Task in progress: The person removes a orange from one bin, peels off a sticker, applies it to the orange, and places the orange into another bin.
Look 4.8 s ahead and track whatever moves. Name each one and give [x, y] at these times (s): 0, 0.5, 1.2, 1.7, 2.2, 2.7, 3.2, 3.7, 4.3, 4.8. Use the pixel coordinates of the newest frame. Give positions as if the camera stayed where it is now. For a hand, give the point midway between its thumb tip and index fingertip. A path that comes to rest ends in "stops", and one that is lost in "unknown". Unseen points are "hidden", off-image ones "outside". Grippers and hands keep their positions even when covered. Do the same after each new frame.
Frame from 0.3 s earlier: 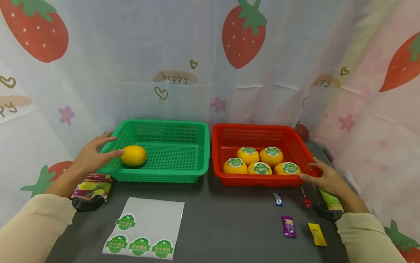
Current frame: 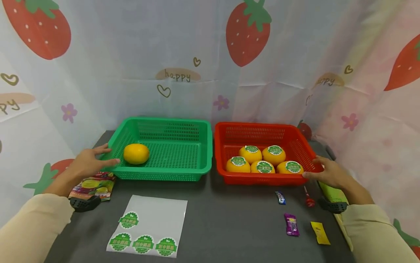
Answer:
orange: [136, 153] [136, 153] [136, 153] [133, 155] [146, 144] [198, 167] [214, 206] stops
round green and white sticker: [129, 220] [129, 220] [129, 220] [129, 220] [129, 220] [129, 220] [129, 220] [129, 220] [128, 215] [186, 200]
left hand: [121, 153] [121, 157] [121, 157] [119, 157] [119, 157] [119, 157] [128, 169] [137, 207] [133, 203] [185, 190]
right hand: [298, 163] [242, 120] [160, 131] [142, 148] [150, 139] [201, 161] [217, 196] [217, 199] stops

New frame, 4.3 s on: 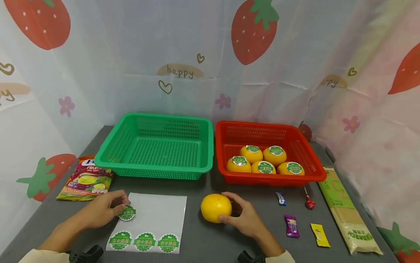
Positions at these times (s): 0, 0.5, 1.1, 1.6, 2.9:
round green and white sticker: [127, 213] [187, 200] [219, 204] stops
left hand: [132, 200] [186, 189] [218, 192] [221, 198] [220, 201]

